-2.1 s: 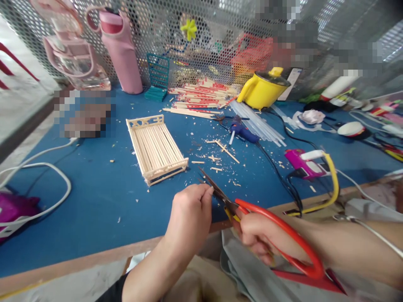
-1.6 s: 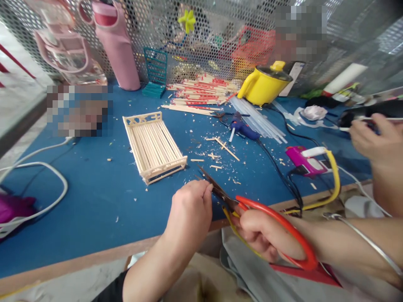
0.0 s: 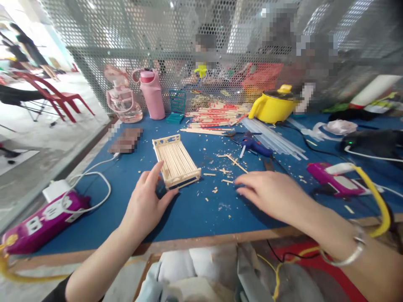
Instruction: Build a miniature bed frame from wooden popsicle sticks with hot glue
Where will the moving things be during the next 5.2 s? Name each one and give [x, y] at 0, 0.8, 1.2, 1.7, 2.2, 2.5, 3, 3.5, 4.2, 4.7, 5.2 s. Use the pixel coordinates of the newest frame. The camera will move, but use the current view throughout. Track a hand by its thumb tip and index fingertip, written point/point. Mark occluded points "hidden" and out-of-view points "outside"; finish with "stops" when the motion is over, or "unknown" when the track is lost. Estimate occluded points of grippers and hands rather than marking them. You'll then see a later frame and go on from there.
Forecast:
miniature wooden stick bed frame: [176, 161] [192, 157] [191, 152] [188, 157] [187, 154] [197, 164] [192, 161] [188, 163] [190, 160] [192, 159] [193, 156]
tiny cut wooden stick piece: hidden [223, 166] [205, 143] [194, 151] [197, 142] [199, 144] [196, 162] [192, 173] hidden hidden hidden
left hand: [173, 187]/[162, 160] [187, 160]/[181, 152] [183, 150]/[178, 135] [188, 160]/[181, 130] [179, 148]/[158, 140] [198, 174]/[193, 153] [187, 180]/[193, 159] [189, 183]/[193, 150] [186, 177]/[180, 149] [182, 178]/[186, 164] [190, 167]/[188, 165]
right hand: [240, 189]/[240, 189] [224, 160]/[222, 167] [205, 142]/[203, 148] [197, 148]/[193, 150] [201, 139]/[198, 140] [202, 145]/[200, 147] [196, 162]/[199, 159] [195, 171]/[191, 174] [205, 148]/[202, 151] [199, 148]/[200, 150] [196, 159]/[195, 158]

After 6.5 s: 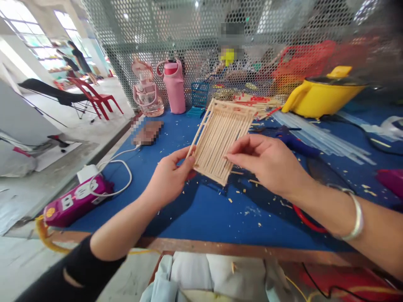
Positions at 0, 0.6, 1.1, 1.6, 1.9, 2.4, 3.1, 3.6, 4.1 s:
miniature wooden stick bed frame: [221, 141] [207, 145] [208, 140] [214, 140] [215, 139] [218, 138] [224, 136] stops
tiny cut wooden stick piece: [225, 157] [223, 185] [232, 201] [238, 210] [233, 204] [225, 192] [214, 177] [212, 180] [225, 178]
left hand: [200, 158]/[200, 150] [201, 182]/[210, 183] [203, 179]/[207, 174] [205, 178]/[206, 173] [206, 177]/[207, 172] [207, 177]/[207, 174] [208, 177]/[210, 172] [210, 179]/[212, 176] [211, 180]/[213, 177]
right hand: [226, 159]/[228, 159] [234, 189]/[228, 198] [240, 208]/[226, 206] [241, 210]/[236, 213] [243, 211]/[232, 219] [239, 210]/[236, 217] [221, 180]/[220, 181] [221, 182]/[219, 183] [231, 178]/[225, 176]

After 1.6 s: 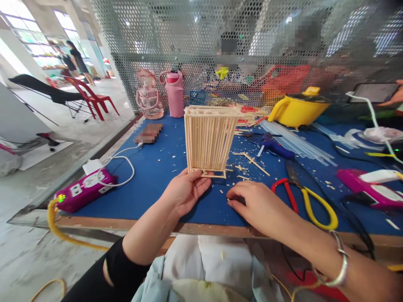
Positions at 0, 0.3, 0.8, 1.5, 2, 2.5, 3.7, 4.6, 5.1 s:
miniature wooden stick bed frame: [210, 140] [211, 139] [213, 138] [218, 137] [218, 137] [219, 138] [195, 139] [209, 137] [225, 123]
blue hot glue gun: [275, 147] [275, 147] [275, 147] [275, 147] [275, 147] [275, 147] [275, 147] [263, 121] [267, 121]
tiny cut wooden stick piece: [228, 200] [224, 194] [217, 184] [209, 171] [207, 174] [218, 172] hidden hidden hidden
left hand: [201, 172]/[202, 168] [202, 171]/[204, 166] [203, 172]/[203, 168] [204, 171]/[206, 167] [206, 173]/[207, 170] [206, 174]/[208, 170] [198, 172]/[199, 166] [211, 167]/[209, 158] [209, 145]/[211, 144]
right hand: [230, 199]/[226, 202] [232, 199]/[223, 206] [229, 199]/[227, 205] [215, 173]/[214, 175] [214, 176]/[213, 177] [223, 171]/[218, 170] [300, 157]/[294, 154] [246, 134]/[245, 132] [240, 138]/[249, 129]

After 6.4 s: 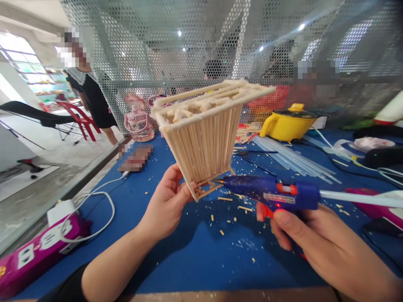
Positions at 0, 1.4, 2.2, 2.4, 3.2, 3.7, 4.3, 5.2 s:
miniature wooden stick bed frame: [205, 140] [205, 138] [209, 138] [209, 137] [211, 139] [209, 139] [183, 138] [186, 135]
blue hot glue gun: [280, 194] [277, 192] [284, 192] [289, 190] [286, 192] [296, 196] [273, 159] [277, 172]
left hand: [197, 180]/[195, 170] [199, 182]/[196, 172] [198, 184]/[195, 171] [197, 185]/[194, 170] [199, 186]/[194, 174] [199, 186]/[195, 172] [189, 173]/[189, 164] [191, 177]/[190, 169]
right hand: [272, 205]/[281, 236] [271, 204]/[268, 228] [279, 207]/[288, 236] [278, 202]/[291, 239] [282, 209]/[290, 238] [285, 213]/[289, 240] [277, 164]/[275, 146] [264, 176]/[256, 168]

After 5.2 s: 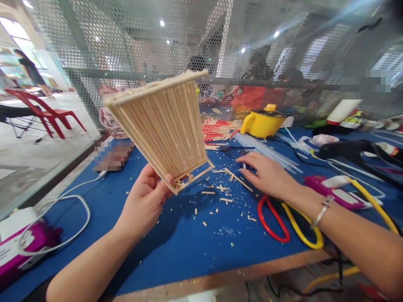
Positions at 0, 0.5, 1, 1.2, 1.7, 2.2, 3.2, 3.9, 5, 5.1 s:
miniature wooden stick bed frame: [167, 131] [168, 124] [173, 134] [173, 136] [175, 133] [172, 125] [172, 123] [176, 133] [191, 138] [189, 138]
tiny cut wooden stick piece: hidden hidden hidden hidden hidden [198, 209] [216, 210] hidden [202, 192] [202, 191]
left hand: [173, 173]/[173, 165] [173, 171]/[173, 164] [176, 173]/[175, 166] [174, 172]/[175, 164] [174, 173]/[173, 165] [174, 175]/[173, 165] [176, 176]/[174, 168] [176, 174]/[176, 166] [181, 187]/[181, 173] [181, 187]/[181, 172]
right hand: [242, 169]/[236, 162] [208, 209]/[204, 212] [194, 213]/[198, 216] [196, 204]/[198, 209] [215, 195]/[214, 200] [199, 206]/[192, 203] [218, 206]/[215, 208] [206, 223]/[207, 228] [205, 189]/[207, 183] [206, 189]/[207, 184]

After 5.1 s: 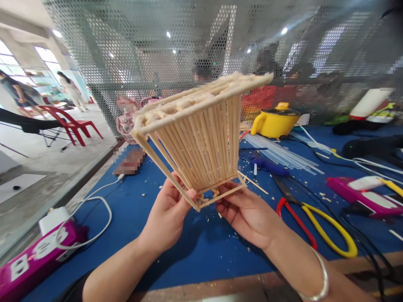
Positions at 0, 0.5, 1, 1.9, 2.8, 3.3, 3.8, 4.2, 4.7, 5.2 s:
miniature wooden stick bed frame: [201, 141] [200, 140] [202, 139] [200, 136] [217, 154] [263, 163] [250, 169] [247, 168] [244, 170] [243, 171]
left hand: [195, 189]/[194, 175] [195, 188]/[193, 175] [195, 190]/[195, 176] [195, 191]/[199, 181] [190, 182]/[197, 180] [193, 196]/[193, 192] [213, 200]/[192, 190] [211, 197]/[193, 192] [213, 197]/[197, 192] [210, 196]/[196, 193]
right hand: [220, 191]/[220, 186] [221, 191]/[223, 187] [221, 191]/[223, 181] [222, 193]/[225, 174] [225, 191]/[227, 168] [225, 202]/[229, 191] [220, 209]/[226, 193] [220, 207]/[226, 187] [219, 209]/[229, 184] [217, 208]/[229, 186]

